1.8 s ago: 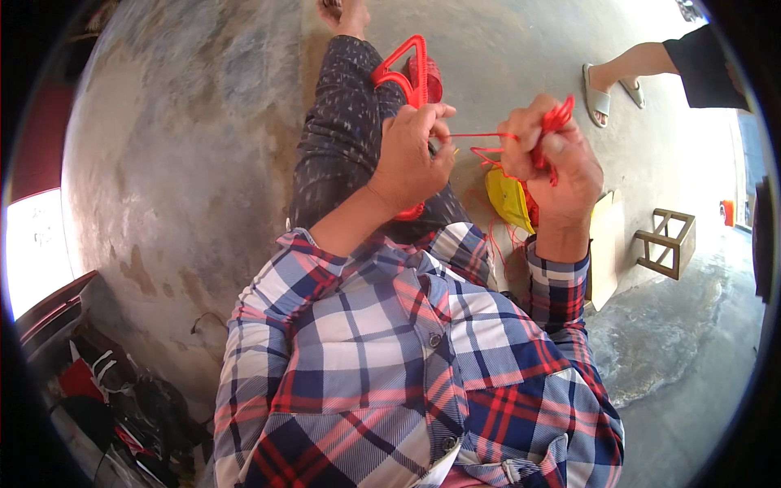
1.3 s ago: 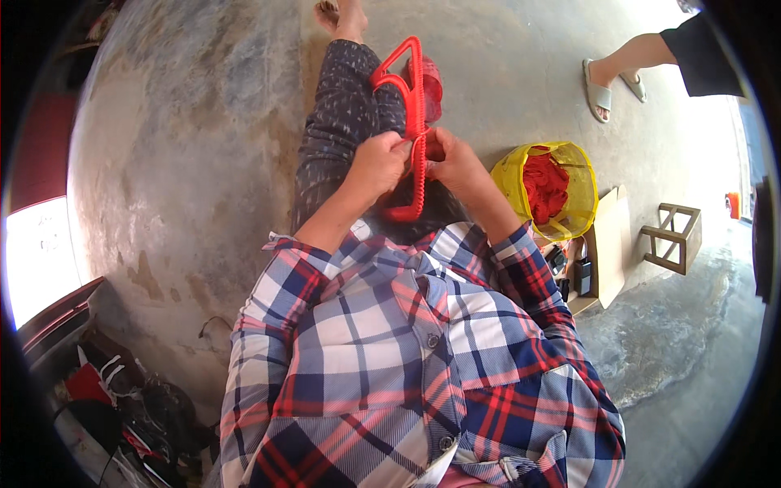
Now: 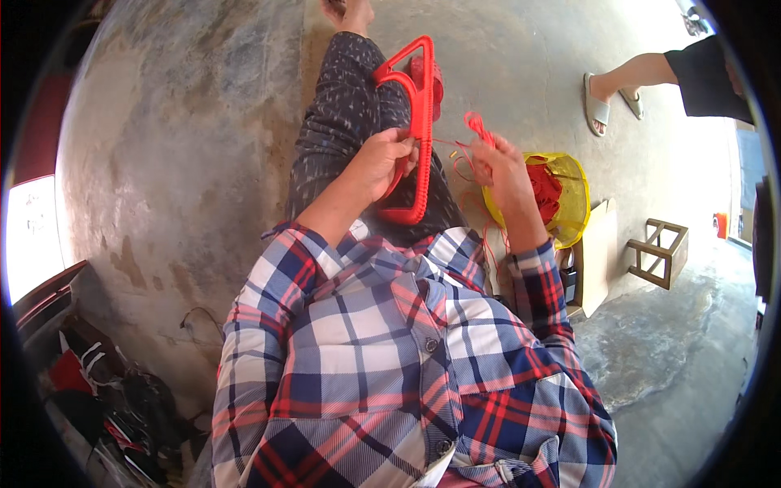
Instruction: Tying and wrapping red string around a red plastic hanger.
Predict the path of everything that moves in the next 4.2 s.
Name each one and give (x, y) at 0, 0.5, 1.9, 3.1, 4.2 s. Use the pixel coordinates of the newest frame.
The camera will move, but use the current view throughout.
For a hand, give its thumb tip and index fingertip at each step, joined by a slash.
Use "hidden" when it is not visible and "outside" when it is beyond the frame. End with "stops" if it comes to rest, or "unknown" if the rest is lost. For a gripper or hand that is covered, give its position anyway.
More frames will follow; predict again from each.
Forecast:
red string: (480, 132) (481, 146) (364, 119) (429, 172) (470, 125)
left hand: (413, 138)/(420, 138) (431, 143)/(433, 130) (252, 41)/(254, 40) (406, 163)/(406, 156) (420, 137)/(424, 129)
right hand: (475, 139)/(475, 148) (492, 144)/(470, 162) (508, 188)/(468, 180) (420, 173)/(415, 173) (458, 129)/(460, 132)

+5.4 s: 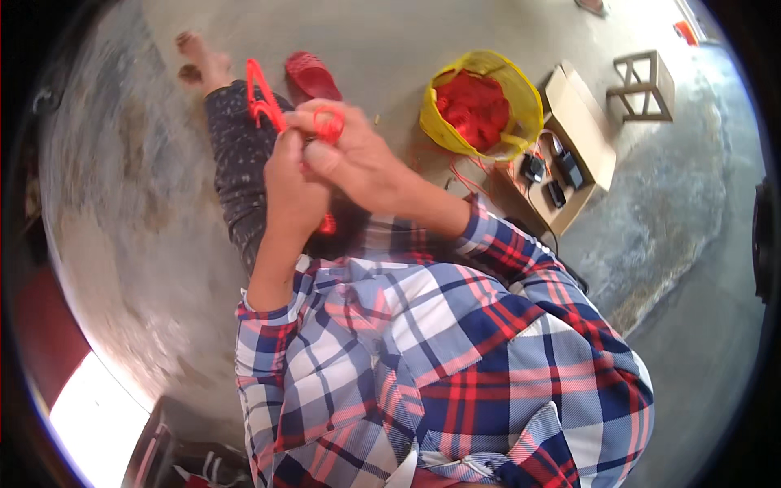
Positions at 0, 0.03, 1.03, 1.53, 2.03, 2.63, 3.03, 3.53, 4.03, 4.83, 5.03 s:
red string: (327, 124) (325, 142) (257, 150) (252, 159) (254, 156) (211, 154) (292, 137) (253, 164) (262, 175) (298, 179) (297, 185)
red-handled scissors: hidden hidden (436, 205) (439, 198) (442, 202) (418, 183) (412, 173) (351, 163) (318, 187) (284, 171) (314, 175)
left hand: (326, 145)/(314, 121) (329, 149)/(319, 127) (274, 150)/(286, 152) (267, 157)/(279, 158) (269, 156)/(280, 159) (245, 153)/(247, 145) (299, 148)/(288, 132) (264, 170)/(269, 185) (278, 182)/(280, 196) (302, 194)/(292, 207) (311, 197)/(309, 191)
right hand: (323, 142)/(307, 115) (313, 165)/(298, 127) (439, 216)/(442, 216) (423, 213)/(430, 212) (430, 205)/(434, 213) (408, 179)/(414, 197) (403, 173)/(407, 186) (368, 160)/(360, 188) (328, 171)/(349, 210) (307, 185)/(332, 204) (292, 199)/(323, 214)

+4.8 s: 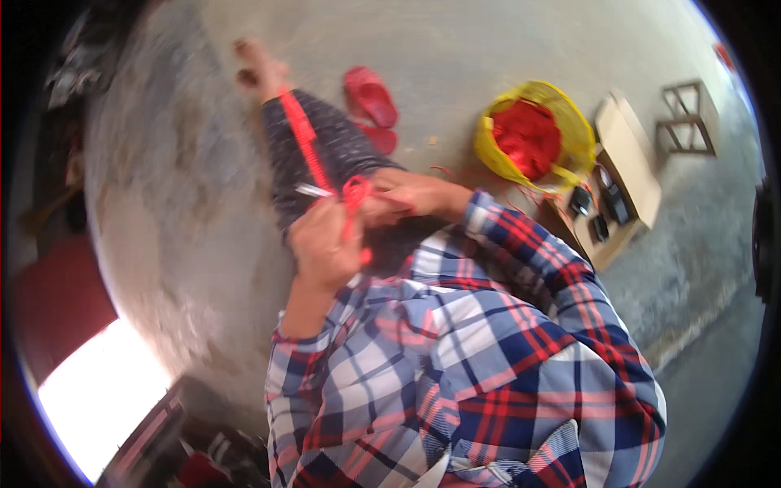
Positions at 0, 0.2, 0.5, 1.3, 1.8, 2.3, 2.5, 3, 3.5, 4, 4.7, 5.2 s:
red string: (353, 199) (352, 205) (427, 311) (405, 175) (386, 176) (374, 185) (304, 190) (174, 185) (387, 158) (415, 173) (382, 162) (381, 186)
red-handled scissors: (342, 195) (367, 202) (399, 149) (489, 216) (489, 216) (489, 216) (489, 216) (489, 216) (489, 216) (489, 216) (489, 216) hidden
left hand: (356, 213)/(345, 225) (365, 217)/(363, 211) (418, 292)/(412, 277) (397, 193)/(406, 188) (359, 192)/(359, 188) (342, 191)/(342, 191) (273, 190)/(279, 197) (171, 197)/(177, 192) (355, 179)/(367, 164) (402, 185)/(407, 173) (304, 206)/(301, 202) (380, 164)/(381, 163)
right hand: (362, 206)/(384, 223) (347, 218)/(375, 232) (361, 159)/(374, 187) (453, 171)/(445, 178) (429, 148)/(430, 150) (406, 186)/(407, 198) (422, 184)/(426, 201) (470, 169)/(468, 182) (477, 173)/(477, 179) (452, 167)/(439, 143) (492, 124)/(483, 115) (415, 100)/(388, 89)

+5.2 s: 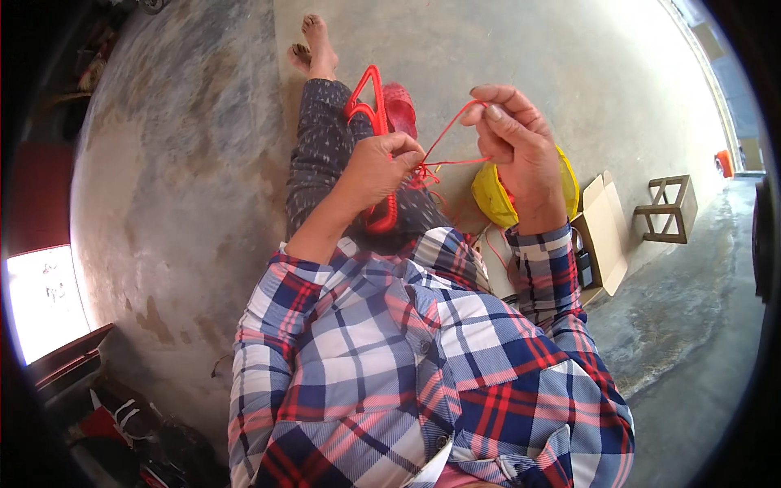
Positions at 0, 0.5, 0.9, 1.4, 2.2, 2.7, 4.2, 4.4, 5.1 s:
red string: (425, 171) (426, 159) (403, 140) (374, 153) (338, 147) (325, 154) (325, 162) (326, 167) (379, 161)
left hand: (421, 157)/(419, 158) (411, 144)/(408, 134) (395, 137)/(398, 136) (366, 142)/(381, 146) (312, 144)/(326, 138) (304, 142)/(310, 134) (253, 160)/(256, 176) (250, 169)/(250, 188) (374, 177)/(372, 149)
right hand: (495, 108)/(478, 92) (459, 99)/(437, 83) (449, 76)/(420, 54) (410, 79)/(419, 48) (377, 134)/(373, 133) (403, 116)/(397, 112) (485, 95)/(484, 117) (511, 97)/(508, 117) (486, 68)/(483, 94)

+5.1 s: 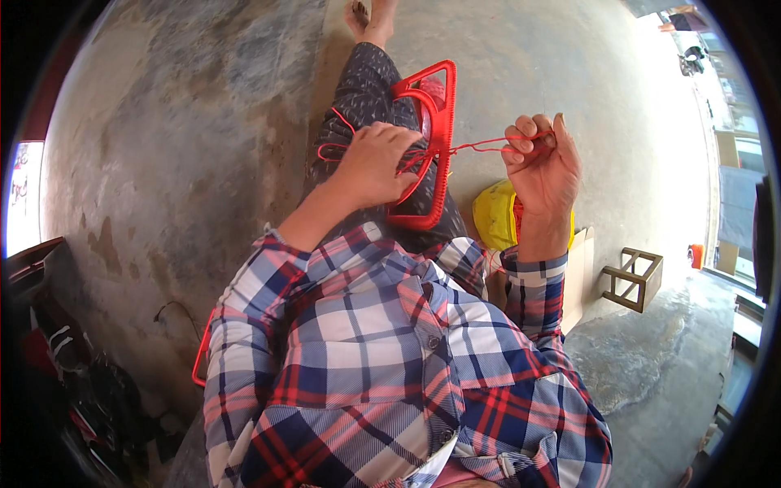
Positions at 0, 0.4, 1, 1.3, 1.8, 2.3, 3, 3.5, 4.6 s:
red string: (427, 154) (420, 149) (424, 152) (427, 151) (422, 163) (461, 160) (426, 153) (350, 118) (393, 135)
left hand: (406, 165)/(415, 138) (419, 159)/(417, 161) (407, 146)/(405, 134) (414, 149)/(418, 140) (395, 135)/(389, 138) (265, 97)/(270, 92) (421, 159)/(423, 150) (316, 104)/(320, 103) (318, 90)/(322, 115)
right hand: (563, 117)/(554, 138) (542, 87)/(518, 72) (436, 150)/(438, 145) (432, 155)/(436, 151) (451, 157)/(450, 160) (499, 165)/(489, 162) (453, 152)/(449, 154) (550, 173)/(535, 175) (490, 149)/(478, 159)

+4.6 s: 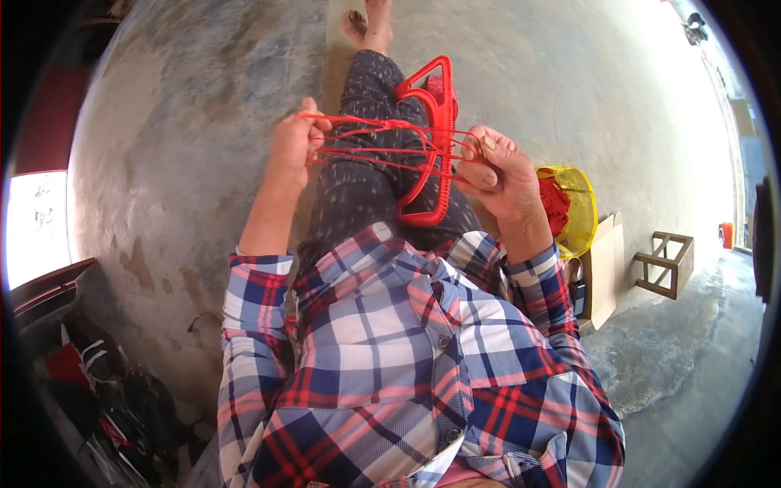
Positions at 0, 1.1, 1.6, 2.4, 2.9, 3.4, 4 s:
red string: (390, 137) (403, 178) (417, 172) (424, 155) (437, 148) (395, 140) (357, 143)
left hand: (316, 102)/(324, 125) (263, 170)/(263, 167) (396, 173)/(393, 166) (402, 158)/(403, 156) (416, 177)/(397, 191) (326, 126)/(318, 144) (314, 131)/(308, 154)
right hand: (487, 138)/(475, 150) (539, 165)/(534, 174) (533, 124)/(522, 129) (443, 135)/(439, 139) (495, 103)/(490, 107) (540, 121)/(520, 96) (502, 156)/(503, 140)

